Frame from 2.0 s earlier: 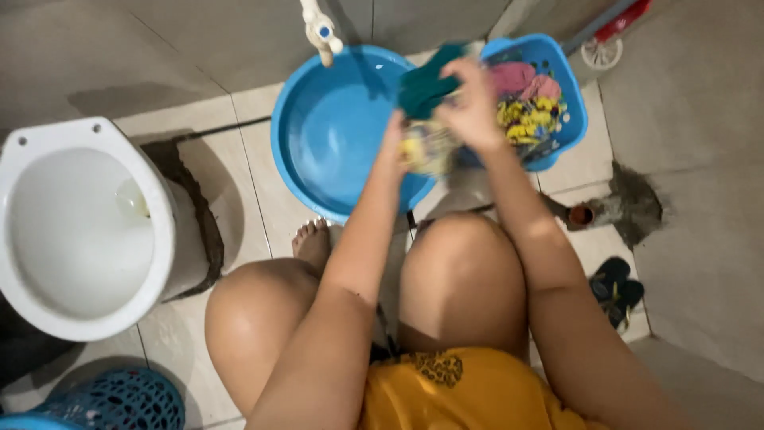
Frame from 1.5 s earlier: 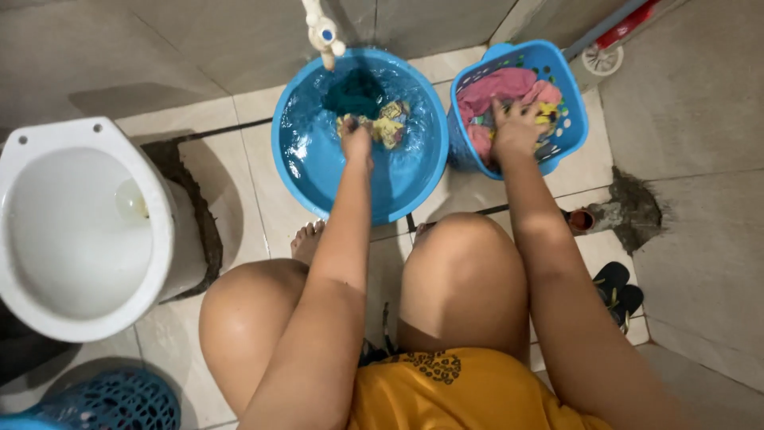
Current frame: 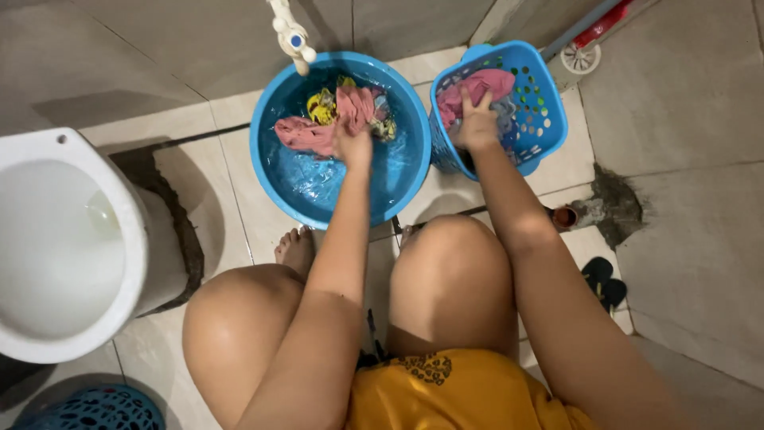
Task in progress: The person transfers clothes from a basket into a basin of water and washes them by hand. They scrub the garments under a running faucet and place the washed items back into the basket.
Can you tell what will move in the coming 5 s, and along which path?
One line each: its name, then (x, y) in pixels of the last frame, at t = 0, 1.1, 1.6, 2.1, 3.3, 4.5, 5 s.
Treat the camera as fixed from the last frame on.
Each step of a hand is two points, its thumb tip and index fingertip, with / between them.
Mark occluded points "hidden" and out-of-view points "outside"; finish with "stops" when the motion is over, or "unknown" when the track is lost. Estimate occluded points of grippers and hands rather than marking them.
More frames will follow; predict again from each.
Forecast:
salmon pink garment: (334, 124) hidden (375, 99) stops
dark rose garment: (475, 92) (308, 89) (272, 96) (273, 114) stops
taupe gray garment: hidden (326, 146) (362, 206) stops
light blue garment: hidden (447, 106) (447, 106) (446, 110) (308, 111) (321, 168) (321, 168)
bright green garment: hidden (476, 99) (468, 96) (494, 96) (341, 148) hidden hidden
mint green garment: hidden hidden hidden hidden hidden (470, 85) (293, 111)
navy blue garment: hidden hidden hidden hidden hidden (462, 123) (338, 140)
blue-gray garment: hidden hidden hidden hidden hidden (501, 68) (318, 91)
left hand: (364, 124)/(344, 115) (310, 112)/(328, 105) (335, 119)/(310, 110) (369, 129)/(321, 104) (380, 115)/(329, 93) (434, 107)/(416, 93) (310, 115)/(290, 121)
right hand: (452, 130)/(465, 82) (341, 119)/(336, 91) (464, 118)/(476, 76) (456, 143)/(453, 91) (472, 112)/(482, 101) (483, 139)/(490, 102) (342, 148)/(333, 111)

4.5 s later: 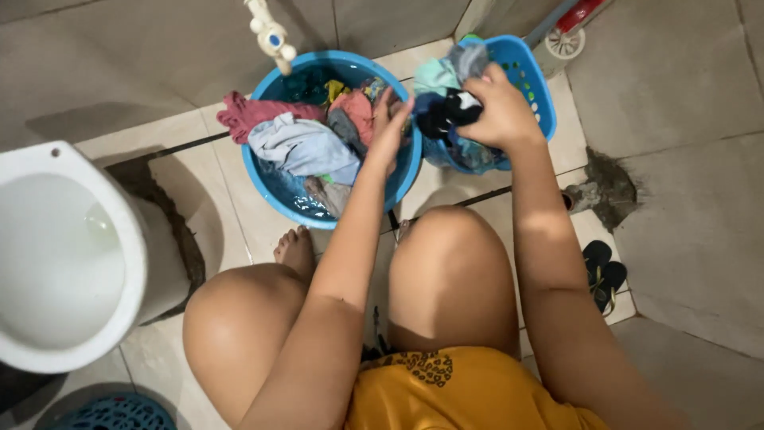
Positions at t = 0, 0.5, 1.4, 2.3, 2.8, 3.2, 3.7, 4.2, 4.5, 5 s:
mint green garment: (436, 78) (269, 113) (269, 128) stops
navy blue garment: (430, 116) (310, 142) (331, 145) stops
black garment: hidden (454, 117) (451, 122) (453, 115) (352, 72) (322, 107) (331, 104) stops
beige garment: hidden (468, 147) hidden (476, 152) (365, 169) (334, 188) (301, 208) stops
gray underwear with cream lining: hidden hidden hidden hidden (460, 121) (460, 121) (460, 121) (468, 134) (471, 145) (507, 119)
small bright pink garment: hidden hidden hidden (467, 157) (467, 157) (467, 157) (467, 157) (461, 172) (457, 179) (521, 141)
blue-gray garment: (469, 59) (295, 91) (287, 96) stops
left hand: (410, 102)/(394, 89) (291, 116)/(272, 124) (391, 129)/(378, 100) (393, 141)/(375, 115) (371, 125)/(378, 120) (294, 126)/(270, 129) (395, 146)/(369, 106) (421, 172)/(419, 147) (397, 194)/(397, 163) (419, 141)/(410, 126)
right hand: (460, 132)/(465, 93) (322, 148)/(310, 112) (451, 170)/(429, 129) (469, 140)/(460, 125) (381, 112)/(378, 95) (350, 120)/(349, 96) (470, 134)/(473, 109) (468, 185)/(453, 151) (452, 155)/(446, 134) (507, 136)/(506, 98)

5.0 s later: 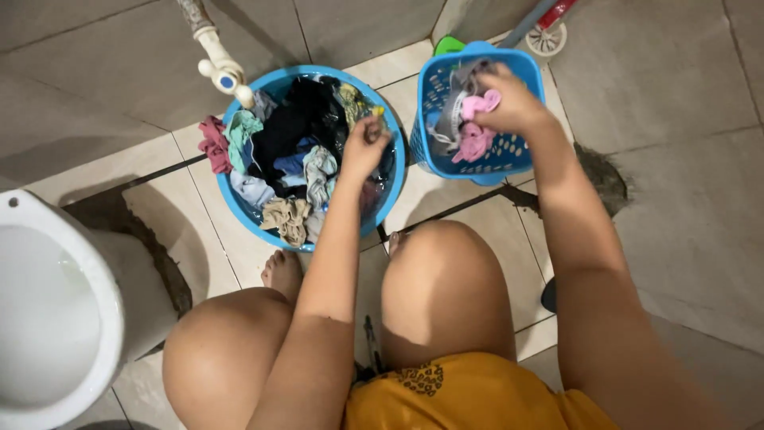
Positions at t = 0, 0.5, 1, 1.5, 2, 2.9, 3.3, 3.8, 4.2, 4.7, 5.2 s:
salmon pink garment: (363, 190) (363, 190) (363, 190) (363, 190) (363, 190) (348, 180) (344, 176) (345, 199) (339, 190) (300, 168) (326, 153)
beige garment: (285, 220) (285, 220) (285, 220) (285, 220) (285, 220) (285, 220) (285, 220) (285, 220) (285, 220) (285, 220) (284, 182)
gray underwear with cream lining: (460, 105) (303, 145) (283, 138) (296, 143) (279, 151) (253, 150) (253, 150) (266, 158) (272, 159) (266, 169) (259, 181)
small bright pink garment: (476, 125) (336, 173) (323, 161) (323, 161) (323, 161) (323, 161) (323, 161) (323, 161) (323, 161) hidden hidden
left hand: (388, 133)/(379, 120) (289, 135)/(287, 124) (324, 170)/(300, 135) (319, 163)/(310, 141) (337, 191)/(335, 157) (340, 176)/(340, 163) (341, 141)/(343, 143) (323, 180)/(314, 147) (324, 180)/(325, 152) (301, 153)/(302, 146) (299, 196)/(295, 187)
right hand: (471, 122)/(468, 85) (348, 150)/(339, 103) (323, 153)/(307, 138) (274, 101)/(269, 90) unknown

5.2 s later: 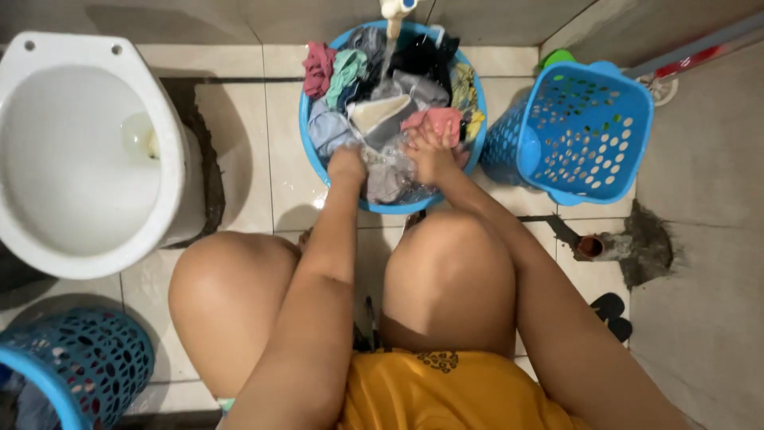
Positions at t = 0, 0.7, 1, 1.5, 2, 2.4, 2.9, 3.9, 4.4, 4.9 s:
salmon pink garment: (437, 125) (462, 121) stops
beige garment: (376, 121) (397, 80) (390, 95) (382, 101) (402, 88) (395, 111) (398, 70) (402, 95) (416, 89) (457, 78)
left hand: (362, 159)/(359, 149) (372, 84)/(370, 66) (384, 116)/(380, 97) (371, 74)/(380, 76) (379, 73)/(388, 80) (385, 121)/(380, 104) (369, 69)/(379, 63) (384, 84)/(387, 85) (407, 69)/(413, 66) (456, 88)/(456, 79)
right hand: (408, 173)/(397, 146) (413, 99)/(409, 76) (403, 124)/(394, 93) (362, 123)/(371, 108) (404, 86)/(411, 88) (397, 120)/(395, 102) (350, 109)/(365, 107) (404, 121)/(410, 104) (417, 107)/(405, 85) (420, 103)/(421, 90)

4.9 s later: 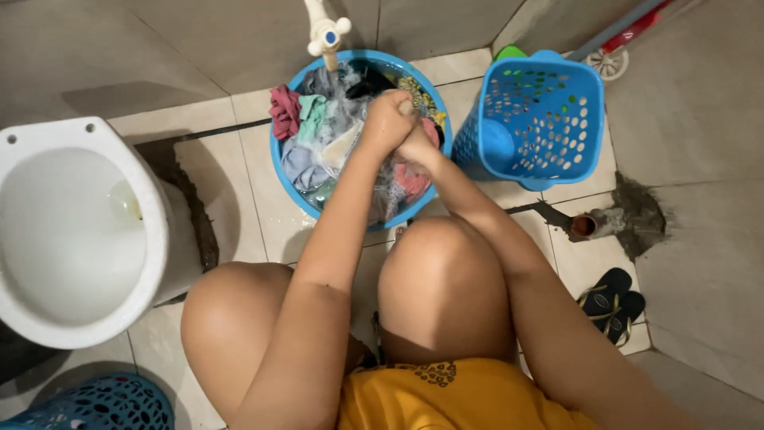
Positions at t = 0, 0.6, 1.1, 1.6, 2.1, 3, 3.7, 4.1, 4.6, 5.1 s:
round blue basin: (361, 140) (361, 140) (361, 140) (336, 151) (315, 156) (322, 179) (327, 163) (336, 165) stops
mint green garment: (312, 117) (312, 117) (312, 117) (312, 117) (312, 117) (312, 117) (312, 117) (312, 117) (323, 145) (375, 129)
beige garment: (406, 109) (456, 104) (480, 118) (504, 131) stops
small black and white sock: (396, 75) (396, 75) (396, 75) (396, 75) (396, 75) (398, 115) hidden hidden hidden hidden
left hand: (412, 115)/(410, 106) (441, 94)/(436, 84) (416, 137)/(410, 124) (422, 162)/(412, 142) (395, 205)/(389, 168) (358, 153)/(360, 146) (260, 197)/(247, 198) (295, 166)/(267, 155) (343, 148)/(329, 133) (377, 119)/(383, 124)
right hand: (384, 132)/(384, 119) (435, 125)/(438, 113) (453, 133)/(469, 114) (402, 142)/(424, 118) (387, 158)/(398, 151) (388, 128)/(397, 136) (389, 167)/(377, 151) (379, 159)/(382, 153) (378, 164)/(373, 152) (376, 144)/(373, 124)

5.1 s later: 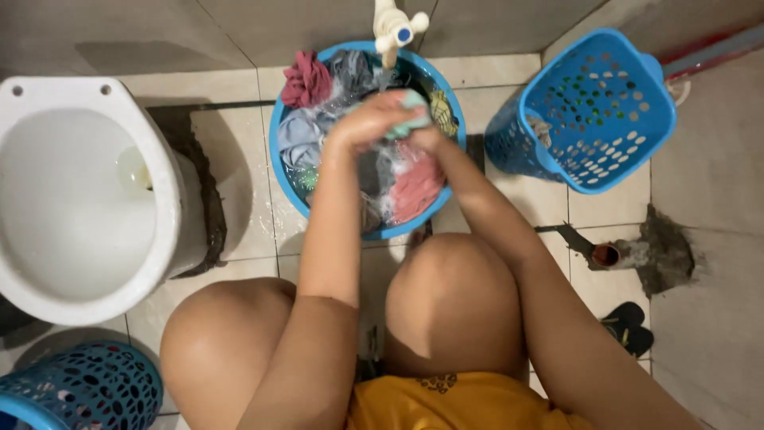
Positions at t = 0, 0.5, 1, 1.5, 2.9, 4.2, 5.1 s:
mint green garment: (409, 115) (377, 120) (392, 129) (375, 124) (402, 124) (580, 125) (550, 135)
blue-gray garment: (351, 70) (351, 70) (351, 70) (351, 70) (351, 70) (362, 102) (355, 153)
left hand: (413, 105)/(417, 110) (378, 103)/(395, 98) (370, 103)/(354, 83) (377, 92)/(388, 86) (408, 82)/(406, 80) (381, 121)/(362, 97) (373, 106)/(383, 101)
right hand: (399, 131)/(398, 111) (361, 124)/(375, 119) (406, 149)/(404, 136) (363, 125)/(371, 109) (405, 104)/(395, 103) (561, 128)/(602, 102) (348, 161)/(359, 138)

